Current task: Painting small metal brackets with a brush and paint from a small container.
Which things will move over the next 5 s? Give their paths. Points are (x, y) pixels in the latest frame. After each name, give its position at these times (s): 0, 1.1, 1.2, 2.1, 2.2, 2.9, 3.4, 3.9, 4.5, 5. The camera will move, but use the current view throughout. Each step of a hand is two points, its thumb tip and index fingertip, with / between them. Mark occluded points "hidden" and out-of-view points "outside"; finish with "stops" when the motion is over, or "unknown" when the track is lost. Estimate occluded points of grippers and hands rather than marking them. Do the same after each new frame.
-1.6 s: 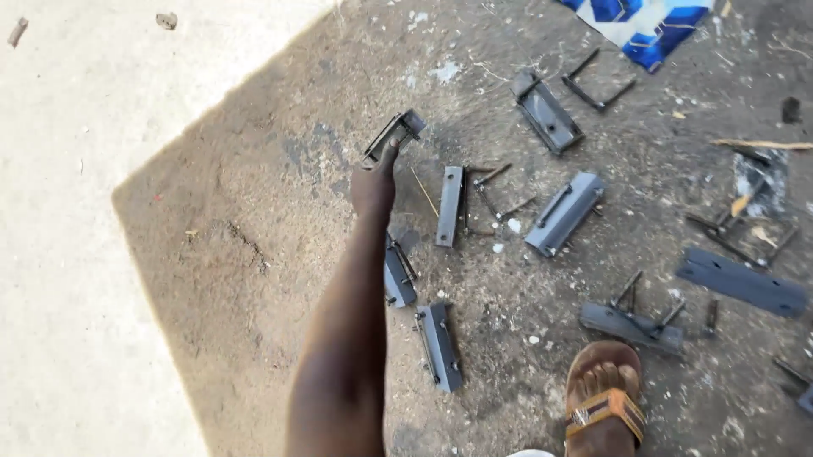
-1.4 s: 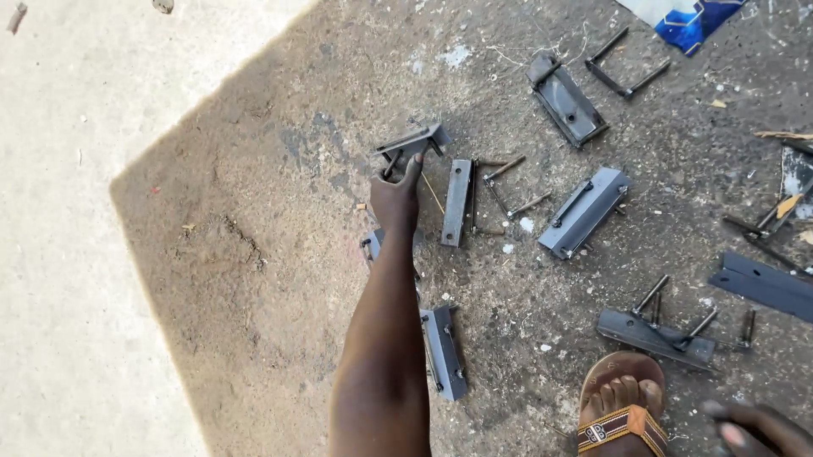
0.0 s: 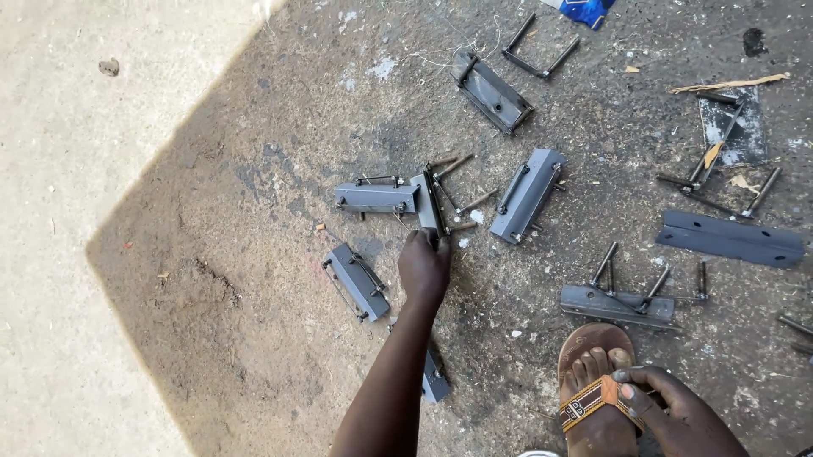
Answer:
metal angle bracket with holes: (428, 207) outside hidden hidden hidden hidden hidden hidden hidden hidden
left hand: (448, 241)/(439, 238) outside outside unknown

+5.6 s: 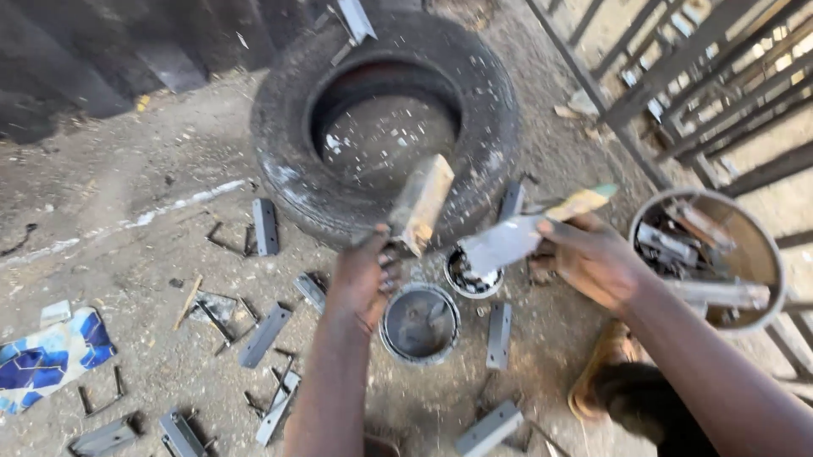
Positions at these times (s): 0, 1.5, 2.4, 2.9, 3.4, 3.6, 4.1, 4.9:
metal angle bracket with holes: (420, 206) (386, 204) (397, 214) (423, 215) (429, 215) (432, 230) (406, 275) (409, 290)
paintbrush with green-tipped handle: (539, 226) (450, 306) (499, 250) (474, 221) (477, 215) (489, 196) (461, 252) (487, 230)
left hand: (383, 231)/(387, 245) (364, 229)/(373, 237) (367, 240)/(373, 253) (385, 242)/(387, 261) (386, 247)/(391, 264) (393, 248)/(396, 266) (371, 298)/(374, 312) (371, 314)/(371, 322)
right hand: (535, 229)/(525, 224) (444, 312)/(456, 317) (505, 256)/(499, 244) (482, 229)/(471, 212) (480, 220)/(470, 202) (494, 202)/(487, 189) (465, 253)/(463, 249) (482, 243)/(479, 233)

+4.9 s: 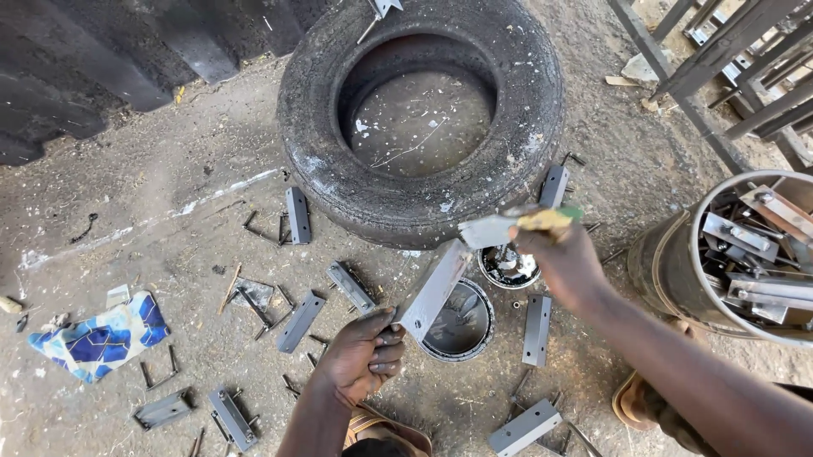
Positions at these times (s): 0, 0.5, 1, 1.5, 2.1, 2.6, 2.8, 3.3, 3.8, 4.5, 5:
metal angle bracket with holes: (433, 288) (437, 284) (432, 275) (434, 262) (440, 267) (451, 259) (459, 261) (450, 253) (442, 250) (448, 251) (439, 254)
paintbrush with green-tipped handle: (518, 225) (504, 241) (483, 272) (510, 250) (511, 237) (500, 234) (546, 193) (511, 233) (495, 257) (469, 300) (481, 287)
left hand: (394, 313)/(394, 321) (397, 310)/(391, 317) (392, 302)/(398, 307) (393, 295)/(398, 302) (411, 293)/(409, 312) (422, 291)/(423, 305) (422, 294)/(425, 309) (410, 284)/(413, 301) (417, 283)/(419, 303) (407, 274)/(410, 307) (407, 270)/(417, 297)
right hand: (512, 240)/(509, 228) (502, 254)/(501, 246) (493, 288)/(474, 262) (508, 271)/(492, 234) (510, 251)/(506, 237) (503, 233)/(502, 217) (535, 204)/(534, 190) (515, 254)/(510, 229) (501, 272)/(483, 252) (491, 308)/(456, 299) (491, 311)/(462, 288)

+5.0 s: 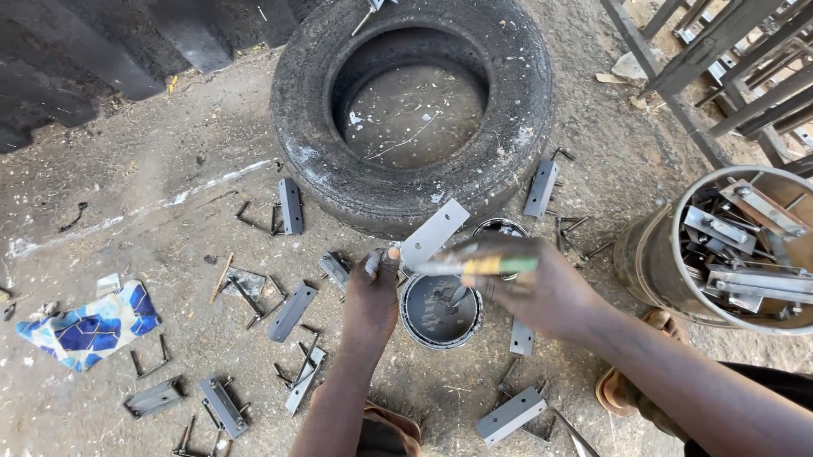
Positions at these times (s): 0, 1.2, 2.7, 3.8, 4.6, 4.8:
metal angle bracket with holes: (431, 236) (439, 234) (453, 209) (451, 253) (472, 295) (475, 297)
paintbrush with green-tipped handle: (470, 267) (505, 217) (562, 170) (561, 200) (486, 253) (484, 253)
left hand: (398, 251)/(408, 278) (391, 253)/(398, 270) (404, 248)/(418, 252) (411, 263)/(408, 258) (439, 288)/(440, 285) (439, 289)/(444, 286)
right hand: (479, 289)/(452, 267) (505, 236)/(495, 219) (548, 184)/(544, 151) (544, 222)/(532, 215) (479, 274)/(478, 270) (477, 273)/(471, 269)

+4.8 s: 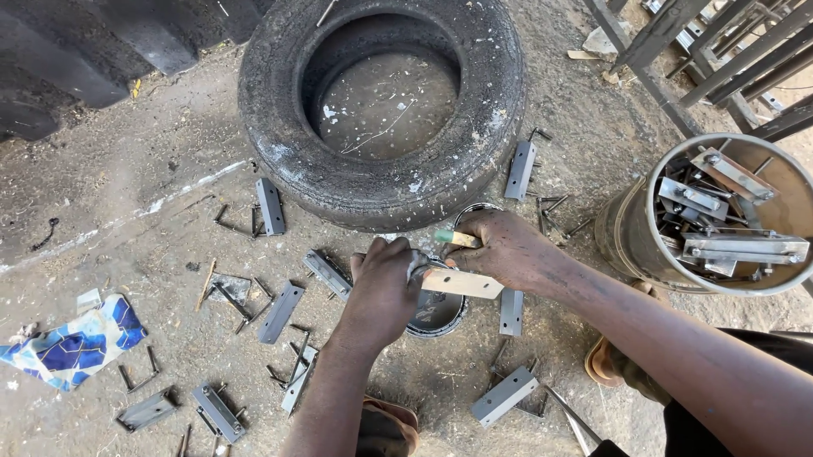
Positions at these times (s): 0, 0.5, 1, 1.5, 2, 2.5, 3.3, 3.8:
metal angle bracket with holes: (457, 283) (440, 281) (496, 216) (492, 253) (465, 298) (399, 244) (174, 233) outside
paintbrush with green-tipped handle: (462, 239) (461, 249) (561, 161) (516, 197) (455, 255) (548, 236) (528, 240) (281, 365)
left hand: (421, 278)/(426, 274) (427, 272)/(420, 264) (383, 229)/(377, 233) (398, 238)/(396, 233) (432, 285)/(432, 280) (372, 247)/(373, 256) (111, 273)/(116, 286) outside
right hand: (457, 259)/(451, 255) (445, 264)/(451, 262) (531, 166)/(534, 154) (501, 230)/(493, 225) (443, 267)/(448, 263) (537, 255)/(548, 244) (499, 223)/(505, 219) (287, 371)/(289, 363)

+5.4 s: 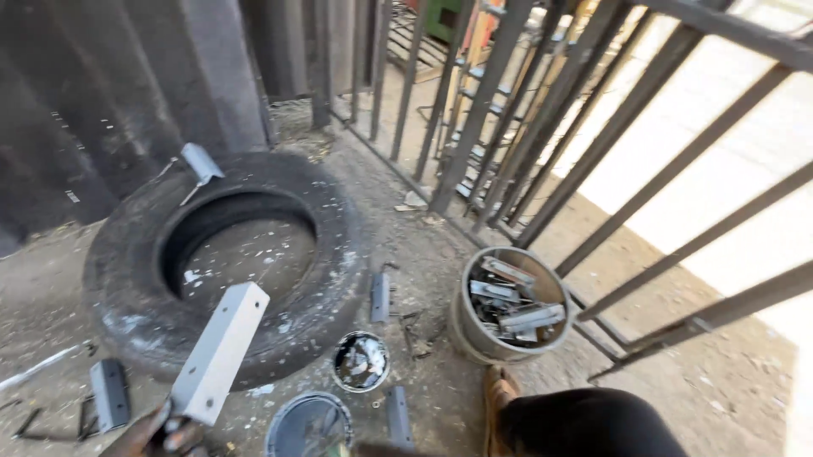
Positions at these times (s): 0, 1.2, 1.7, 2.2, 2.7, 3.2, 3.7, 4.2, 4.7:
metal angle bracket with holes: (220, 352) (331, 265) (350, 262) (354, 259) (358, 258) (355, 259) (358, 257) (361, 259) (354, 272)
paintbrush with green-tipped handle: hidden (424, 274) (419, 282) (413, 282) (416, 279) (415, 282) (417, 281) (414, 280) (410, 288)
U-shaped metal bolt piece: hidden (392, 237) (389, 242) (384, 243) (387, 242) (385, 245) (386, 244) (385, 244) (379, 261)
left hand: (159, 407)/(165, 430) (312, 313)/(314, 316) (337, 308)/(339, 307) (340, 302)/(346, 298) (342, 299)/(348, 296) (337, 300)/(342, 297) (336, 300)/(344, 298) (344, 299)/(350, 300) (342, 306)/(344, 305)

